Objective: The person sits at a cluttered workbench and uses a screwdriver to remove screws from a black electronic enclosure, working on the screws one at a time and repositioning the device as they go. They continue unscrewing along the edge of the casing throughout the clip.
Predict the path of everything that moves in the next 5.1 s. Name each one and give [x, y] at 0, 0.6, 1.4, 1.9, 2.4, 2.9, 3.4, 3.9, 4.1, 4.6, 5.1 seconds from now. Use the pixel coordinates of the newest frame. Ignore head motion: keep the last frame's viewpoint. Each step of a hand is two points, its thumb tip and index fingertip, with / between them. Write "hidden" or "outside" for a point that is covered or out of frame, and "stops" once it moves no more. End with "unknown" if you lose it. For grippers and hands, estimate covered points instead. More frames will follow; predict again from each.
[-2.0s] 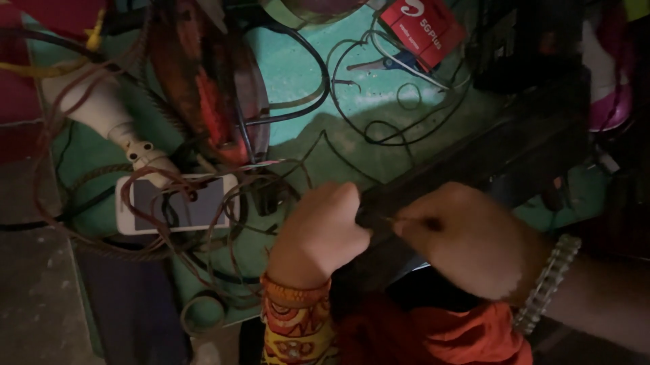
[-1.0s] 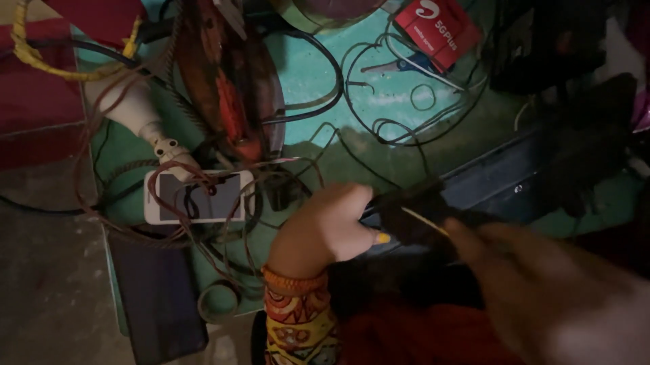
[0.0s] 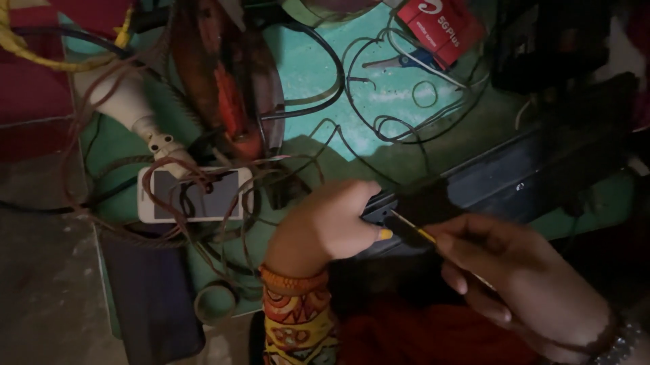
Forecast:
yellow-handled screwdriver: [441, 245] [421, 226] [436, 230] [446, 232] [433, 239] [430, 237] [417, 216] [416, 222] [416, 225] [423, 233] [406, 214]
long black plastic enclosure: [485, 193] [493, 187] [507, 154] [488, 185] [487, 183] [492, 185] [492, 172] [493, 180] [486, 186] stops
left hand: [384, 233]/[375, 195] [372, 220]/[355, 208] [380, 223]/[359, 207] [380, 230]/[363, 211] [378, 224]/[365, 191] [371, 223]/[356, 212] [376, 227]/[362, 210] [371, 224]/[365, 207] [380, 229]/[354, 216] [375, 227]/[358, 211] [363, 219]/[353, 211]
right hand: [445, 236]/[437, 240] [423, 221]/[421, 233] [425, 220]/[424, 202] [446, 224]/[433, 225] [441, 227]/[430, 236] [431, 221]/[421, 233] [420, 227]/[415, 219] [431, 241]/[438, 224] [434, 264]/[417, 232] [430, 231]/[421, 235] [397, 214]/[401, 220]

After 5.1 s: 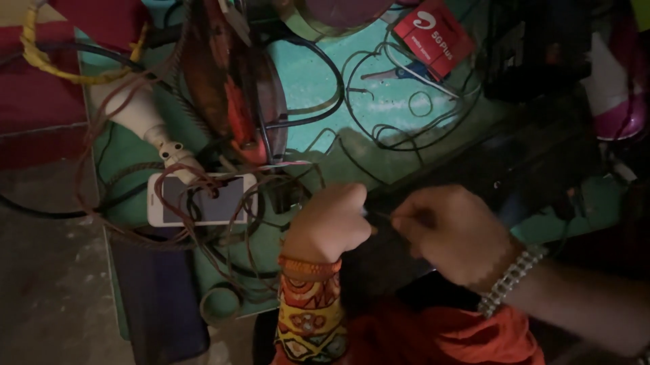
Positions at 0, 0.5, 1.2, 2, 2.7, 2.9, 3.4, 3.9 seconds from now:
yellow-handled screwdriver: [398, 218] [425, 213] [464, 207] [416, 243] [424, 225] [427, 225] [406, 200] hidden
long black plastic enclosure: [475, 190] [468, 205] [475, 210] [486, 205] [482, 192] [480, 191] [484, 197] [468, 197]
left hand: [358, 223]/[349, 215] [369, 229]/[353, 212] [381, 231]/[372, 198] [384, 227]/[376, 193] [385, 220]/[362, 212] [373, 216]/[362, 211] [374, 206]/[361, 199] [379, 209]/[363, 198]
right hand: [390, 218]/[393, 224] [413, 213]/[406, 207] [473, 219]/[468, 194] [432, 251]/[420, 239] [426, 232]/[422, 230] [417, 226]/[417, 220] [398, 193]/[411, 210] [412, 201]/[411, 195]

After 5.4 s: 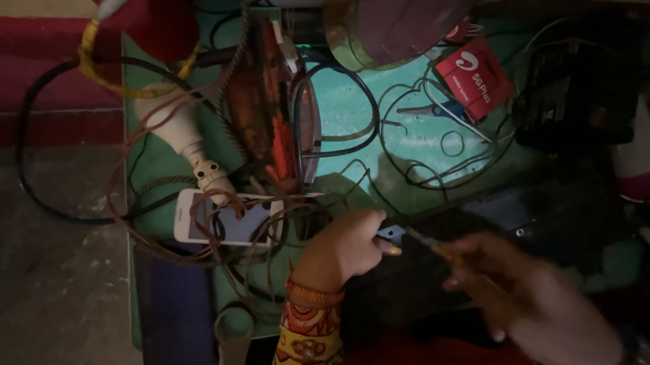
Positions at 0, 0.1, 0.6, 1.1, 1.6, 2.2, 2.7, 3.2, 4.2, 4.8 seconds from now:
yellow-handled screwdriver: [453, 259] [449, 262] [443, 258] [436, 252] hidden hidden [491, 216] [516, 207] [444, 246] [429, 239]
left hand: [385, 244]/[382, 229] [390, 245]/[384, 223] [392, 250]/[383, 243] [390, 250]/[388, 234] [403, 256]/[383, 241] [393, 251]/[381, 233] [381, 252]/[386, 224] [389, 253]/[378, 222] [385, 250]/[377, 219] [373, 246]/[366, 235]
right hand: [465, 279]/[457, 244] [454, 278]/[450, 272] [447, 265]/[439, 256] [436, 263]/[430, 260] [428, 257]/[428, 259] [441, 273]/[434, 261] [502, 245]/[478, 201] [536, 223]/[544, 209] [446, 254]/[463, 238] [430, 242]/[436, 231]

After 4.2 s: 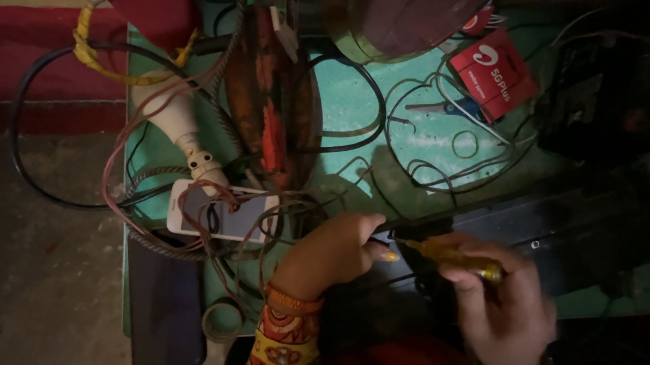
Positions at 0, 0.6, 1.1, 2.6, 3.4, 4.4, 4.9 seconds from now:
yellow-handled screwdriver: [449, 255] [432, 246] [432, 238] [458, 244] [453, 246] [416, 234] [442, 228]
left hand: [386, 254]/[381, 220] [375, 248]/[368, 236] [384, 256]/[375, 231] [386, 254]/[380, 224] [385, 249]/[379, 216] [392, 246]/[381, 235] [388, 245]/[380, 236]
right hand: [450, 264]/[471, 247] [433, 250]/[440, 239] [429, 247]/[467, 216] [469, 243]/[502, 233] [449, 242]/[475, 236] [420, 244]/[436, 253] [437, 255]/[408, 242]

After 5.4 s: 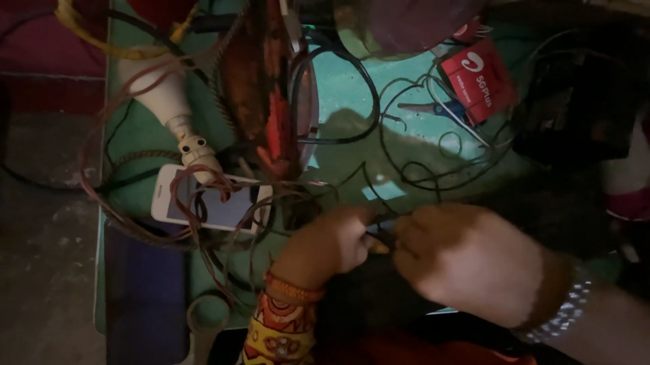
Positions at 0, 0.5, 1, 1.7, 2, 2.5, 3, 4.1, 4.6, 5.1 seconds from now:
yellow-handled screwdriver: [460, 228] [489, 222] [473, 234] [448, 249] [433, 256] [440, 246] [491, 250] [452, 257] [447, 262] [430, 249]
long black plastic enclosure: [475, 248] [474, 252] [477, 256] [478, 250] [479, 249] [477, 249] [478, 252] [472, 253] [468, 256] [464, 256]
left hand: [372, 244]/[371, 225] [381, 248]/[375, 219] [383, 254]/[377, 221] [382, 250]/[377, 218] [380, 248]/[365, 236] [381, 249]/[374, 229] [381, 250]/[377, 217] [378, 254]/[366, 240] [379, 253]/[358, 243] [369, 251]/[360, 244]
right hand: [425, 272]/[413, 256] [497, 242]/[501, 222] [471, 235]/[491, 222] [433, 259]/[453, 239] [412, 267]/[422, 247] [447, 259]/[423, 238] [488, 256]/[492, 236] [457, 268]/[445, 246] [438, 278]/[430, 251] [426, 270]/[410, 244]

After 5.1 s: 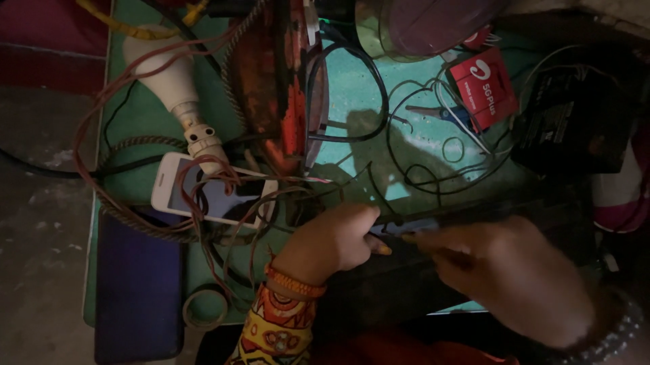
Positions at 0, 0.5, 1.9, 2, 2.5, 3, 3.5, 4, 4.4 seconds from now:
yellow-handled screwdriver: [437, 246] [424, 233] [464, 250] [450, 258] [442, 250] [417, 228] [466, 233] [514, 237] [620, 244]
long black plastic enclosure: [467, 254] [468, 253] [464, 253] [467, 250] [467, 248] [468, 249] [465, 249] [460, 246] [538, 283]
left hand: [373, 245]/[363, 238] [389, 245]/[370, 228] [378, 242]/[372, 218] [381, 245]/[372, 221] [381, 242]/[368, 226] [385, 241]/[376, 218] [385, 243]/[368, 222] [382, 243]/[368, 225] [451, 213]/[446, 160]
right hand: [432, 266]/[416, 240] [419, 241]/[429, 247] [469, 262]/[469, 245] [462, 265]/[459, 255] [439, 252]/[433, 245] [418, 241]/[423, 247] [438, 237]/[431, 226] [509, 266]/[514, 231] [603, 284]/[592, 279]

